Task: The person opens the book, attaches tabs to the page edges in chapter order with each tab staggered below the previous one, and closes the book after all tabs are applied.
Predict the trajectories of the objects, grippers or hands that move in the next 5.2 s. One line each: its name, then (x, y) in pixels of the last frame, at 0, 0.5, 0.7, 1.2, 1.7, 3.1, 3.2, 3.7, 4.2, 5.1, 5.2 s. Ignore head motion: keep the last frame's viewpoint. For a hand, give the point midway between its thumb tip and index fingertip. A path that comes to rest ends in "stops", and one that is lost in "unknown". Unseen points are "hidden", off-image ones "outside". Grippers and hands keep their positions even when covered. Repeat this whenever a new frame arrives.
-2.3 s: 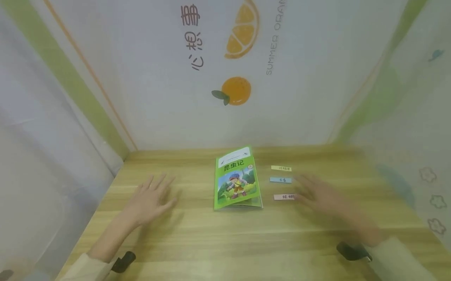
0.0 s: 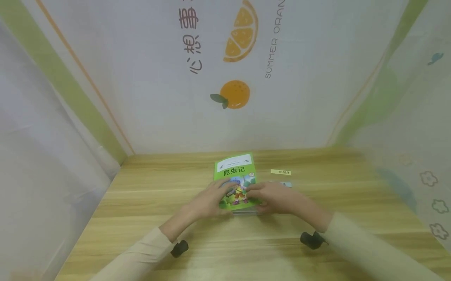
green illustrated paperback book: (236, 183) (237, 183) (237, 182) (236, 184) (227, 186) (218, 183) stops
left hand: (232, 199) (229, 196) (227, 194) (220, 189) (195, 176) (216, 199) (216, 199) (216, 199) (216, 199) (222, 198) (222, 198)
right hand: (248, 205) (252, 189) (259, 185) (264, 194) (262, 197) (243, 206) (243, 207) (247, 208) (249, 205) (246, 193) (246, 193)

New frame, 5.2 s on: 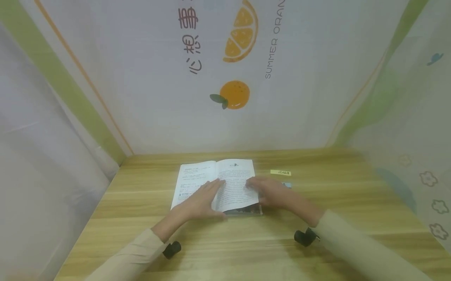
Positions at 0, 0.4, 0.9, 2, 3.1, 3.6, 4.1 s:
left hand: (222, 199) (219, 197) (202, 182) (200, 186) (220, 199) stops
right hand: (246, 194) (250, 190) (261, 192) (248, 199) (244, 212) stops

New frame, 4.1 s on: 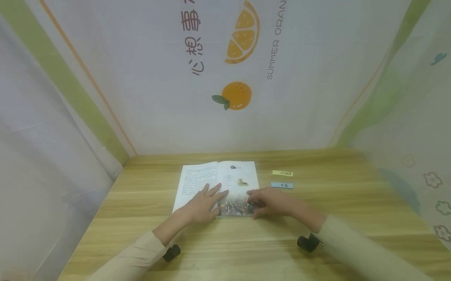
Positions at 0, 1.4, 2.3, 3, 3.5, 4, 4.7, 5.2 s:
left hand: (221, 200) (228, 203) (226, 201) (216, 192) (193, 175) (195, 183) (221, 200) (222, 203)
right hand: (247, 211) (250, 206) (256, 197) (260, 197) (260, 196) (252, 197) (236, 211) (238, 214)

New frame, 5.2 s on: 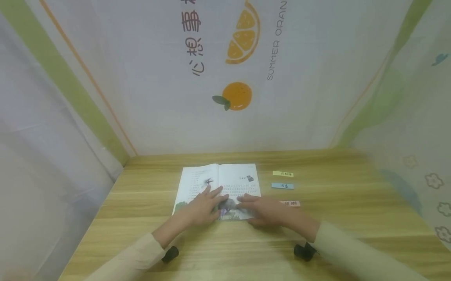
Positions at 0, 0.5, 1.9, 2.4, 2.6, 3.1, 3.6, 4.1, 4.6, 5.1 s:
pad of yellow sticky tabs: (283, 174) (283, 174) (284, 176) (285, 173) (282, 173) (267, 178) (261, 185) (246, 185) (242, 185) (241, 189)
right hand: (238, 215) (257, 192) (287, 180) (288, 179) (285, 176) (268, 184) (264, 187) (249, 187) (245, 188) (244, 192)

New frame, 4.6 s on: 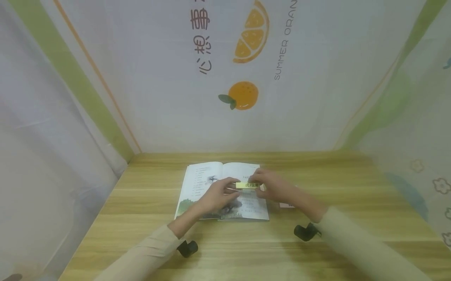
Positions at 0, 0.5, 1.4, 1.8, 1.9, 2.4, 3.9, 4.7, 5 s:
pad of yellow sticky tabs: (247, 185) (246, 189) (244, 191) (243, 192) (243, 192) (244, 193) (244, 192) (244, 194) (245, 196)
left hand: (237, 189) (238, 192) (236, 194) (236, 195) stops

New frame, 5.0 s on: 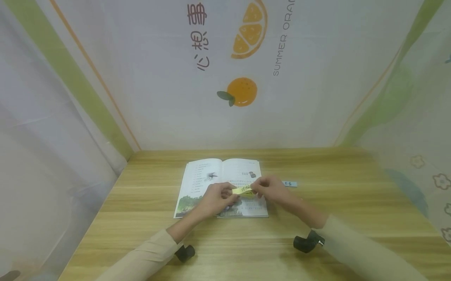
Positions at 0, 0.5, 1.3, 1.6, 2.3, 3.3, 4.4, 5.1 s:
pad of yellow sticky tabs: (244, 194) (243, 193) (243, 193) (244, 194) (243, 195) (241, 194) (240, 198) (240, 205)
single yellow sticky tab with handwriting: (243, 189) (243, 189) (241, 190) (241, 190) (240, 190) (237, 190) (232, 180) (261, 174)
left hand: (235, 195) (236, 194) (239, 194) (237, 195) (235, 196) (236, 194) (234, 197) (233, 207)
right hand: (248, 190) (247, 190) (243, 189) (243, 190) (241, 189) (239, 189) (238, 181) (266, 174)

